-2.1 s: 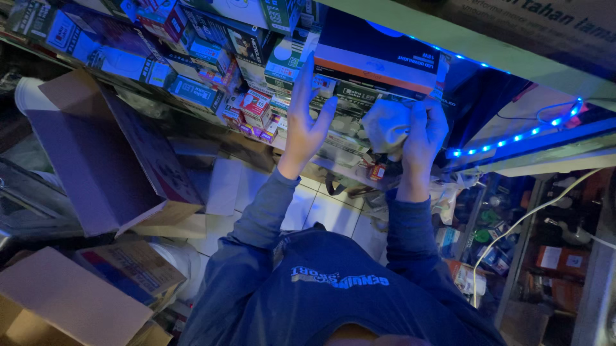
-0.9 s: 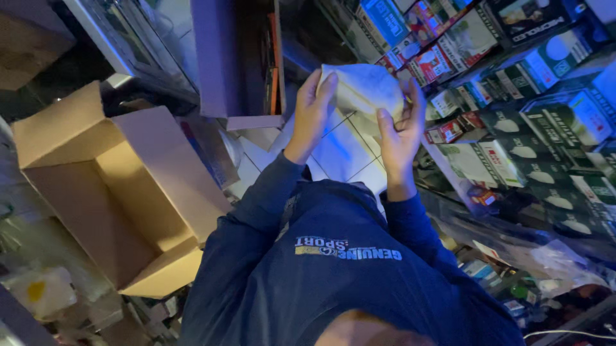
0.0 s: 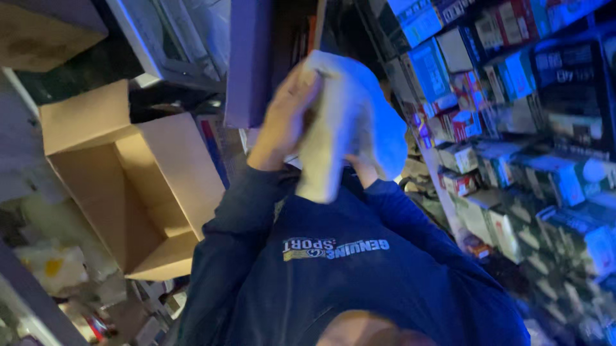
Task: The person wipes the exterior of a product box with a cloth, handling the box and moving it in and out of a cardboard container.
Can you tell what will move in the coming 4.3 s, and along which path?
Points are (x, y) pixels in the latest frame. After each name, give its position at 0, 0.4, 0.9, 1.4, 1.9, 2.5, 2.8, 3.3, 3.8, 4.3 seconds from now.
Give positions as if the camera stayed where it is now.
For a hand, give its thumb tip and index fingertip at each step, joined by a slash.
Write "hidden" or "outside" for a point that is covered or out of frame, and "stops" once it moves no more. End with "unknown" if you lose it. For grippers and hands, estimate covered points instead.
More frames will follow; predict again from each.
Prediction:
pale wiping cloth: (348, 115) (311, 63) (342, 75) (361, 83) (359, 79) (341, 68) (340, 69) (398, 30) outside outside
black and orange LED downlight box: (318, 72) (318, 72) (318, 72) (318, 72) (330, 77) (323, 67) (320, 74) (327, 38) (321, 57) (317, 43)
left hand: (313, 80)/(325, 61) (242, 27)/(248, 16) (342, 123)/(356, 91) (320, 77)/(312, 66) (329, 75)/(308, 56) (318, 63)/(308, 59) (312, 76)/(300, 64) (286, 66)/(272, 38) (278, 68)/(265, 42) (251, 40)/(245, 14)
right hand: (360, 105)/(342, 90) (352, 58)/(337, 44) (351, 69)/(341, 44) (373, 53)/(375, 43) (349, 75)/(358, 59) (324, 74)/(340, 45) (315, 77)/(341, 41) (357, 28)/(369, 5) outside outside

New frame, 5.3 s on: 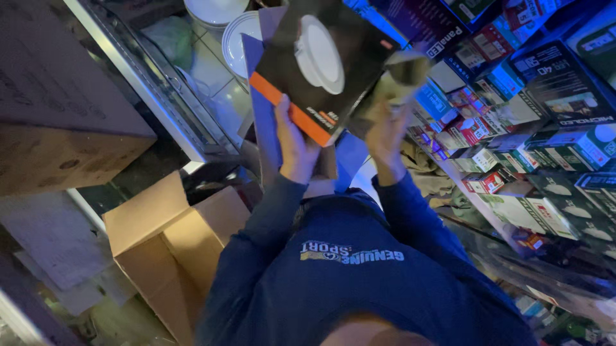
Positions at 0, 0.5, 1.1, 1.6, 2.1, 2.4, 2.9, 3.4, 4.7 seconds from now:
pale wiping cloth: (397, 82) (323, 133) (458, 61) (350, 69) (339, 165) (452, 44) (352, 124) (432, 103) (350, 110)
black and orange LED downlight box: (322, 65) (317, 48) (323, 50) (327, 62) (342, 55) (365, 76) (362, 71) (364, 90) (392, 112)
left hand: (282, 99)/(299, 89) (282, 86)/(300, 77) (292, 88)/(287, 76) (315, 95)/(306, 87) (310, 91)/(309, 82) (342, 110)/(333, 94) (307, 113)/(327, 99) (331, 108)/(334, 94) (352, 146)/(351, 111)
right hand: (386, 101)/(399, 82) (327, 148)/(334, 113) (428, 78)/(472, 54) (351, 93)/(357, 55) (359, 166)/(344, 148) (442, 61)/(475, 27) (340, 142)/(331, 124) (451, 109)/(453, 89) (355, 125)/(361, 92)

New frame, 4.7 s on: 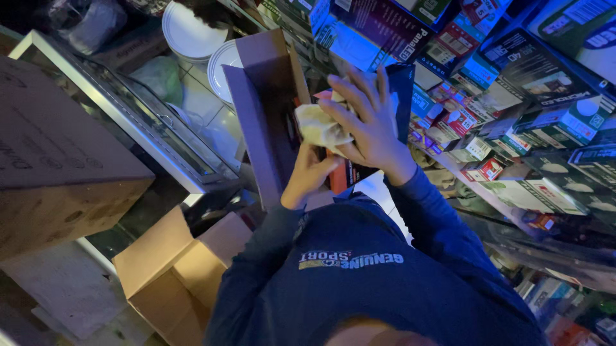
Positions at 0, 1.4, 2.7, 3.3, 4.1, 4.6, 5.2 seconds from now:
pale wiping cloth: (322, 125) (382, 101) (379, 124) (363, 124) (411, 88) (360, 81) (411, 134)
black and orange LED downlight box: (371, 120) (318, 109) (303, 63) (341, 80) (323, 103) (331, 118) (299, 90)
left hand: (339, 158)/(332, 125) (275, 138)/(282, 117) (287, 100)/(271, 87) (320, 118)/(332, 76) (283, 109)/(295, 104) (298, 115)/(308, 111) (268, 108)/(292, 102)
right hand: (330, 137)/(329, 106) (394, 122)/(391, 94) (412, 127)/(409, 109) (338, 132)/(365, 87) (427, 95)/(413, 74) (367, 100)/(370, 63) (424, 139)/(444, 119)

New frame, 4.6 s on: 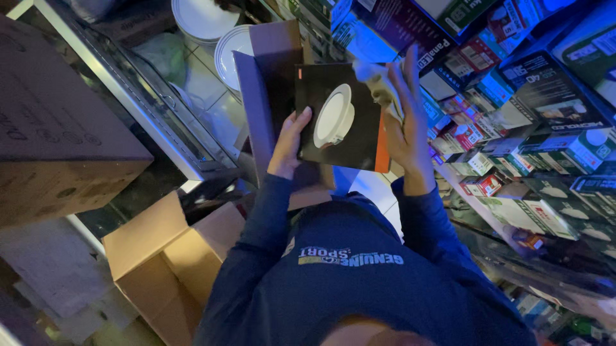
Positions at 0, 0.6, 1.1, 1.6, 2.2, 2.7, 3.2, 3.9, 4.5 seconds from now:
pale wiping cloth: (379, 82) (422, 138) (383, 67) (402, 126) (369, 92) (428, 70) (343, 148) (403, 118) (460, 77)
black and orange LED downlight box: (341, 115) (310, 84) (336, 115) (325, 90) (360, 134) (373, 118) (374, 110) (344, 90) (346, 95)
left hand: (307, 110)/(317, 106) (277, 100)/(302, 96) (297, 112)/(315, 109) (290, 106)/(292, 95) (360, 142)/(353, 115) (361, 141)/(350, 112) (312, 126)/(339, 127) (322, 114)/(322, 94) (311, 126)/(309, 101)
right hand: (385, 102)/(392, 63) (436, 144)/(458, 125) (387, 99)/(386, 83) (416, 129)/(416, 119) (378, 105)/(378, 92) (415, 91)/(439, 70) (362, 164)/(349, 156) (405, 145)/(406, 125) (441, 79)/(447, 64)

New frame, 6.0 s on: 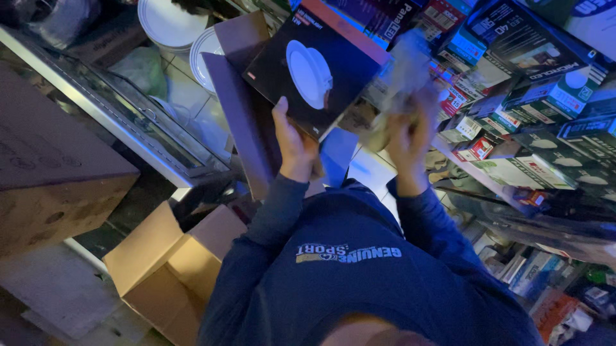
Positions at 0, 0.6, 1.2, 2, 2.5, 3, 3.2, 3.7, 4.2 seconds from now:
pale wiping cloth: (399, 85) (434, 74) (353, 74) (393, 94) (414, 81) (387, 64) (388, 83) (409, 99) (403, 78)
black and orange LED downlight box: (316, 69) (323, 72) (341, 99) (361, 80) (345, 107) (335, 108) (319, 95) (264, 78) (332, 94)
left hand: (282, 99)/(301, 82) (325, 134)/(310, 113) (335, 146)/(323, 109) (372, 131)/(347, 87) (308, 88)/(299, 67) (299, 103)/(305, 96) (284, 99)/(289, 94) (232, 100)/(241, 103) (279, 103)/(291, 98)
right hand: (402, 112)/(416, 90) (432, 87)/(440, 84) (372, 107)/(359, 87) (368, 113)/(379, 81) (393, 107)/(390, 88) (388, 94)/(397, 69) (385, 112)/(384, 90) (447, 102)/(422, 83) (413, 101)/(414, 70)

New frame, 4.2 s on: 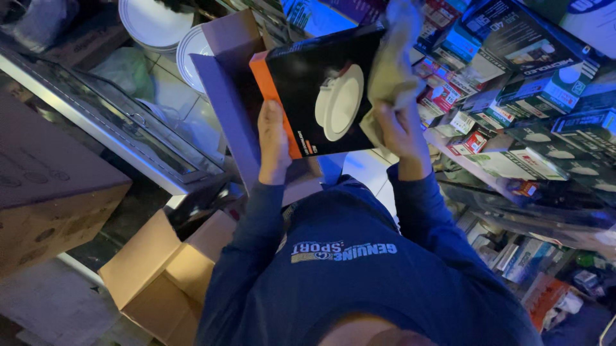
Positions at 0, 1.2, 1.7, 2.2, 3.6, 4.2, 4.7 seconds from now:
pale wiping cloth: (393, 77) (327, 113) (327, 100) (346, 91) outside outside outside
black and orange LED downlight box: (322, 94) (354, 62) (340, 85) (329, 130) outside outside outside
left hand: (269, 104)/(282, 99) (335, 139)/(328, 114) (326, 146)/(306, 111) (326, 155)/(313, 125) (553, 294)/(552, 241) outside outside
right hand: (403, 100)/(403, 69) (349, 148)/(341, 123) (345, 136)/(333, 107) (364, 112)/(354, 100) outside outside outside

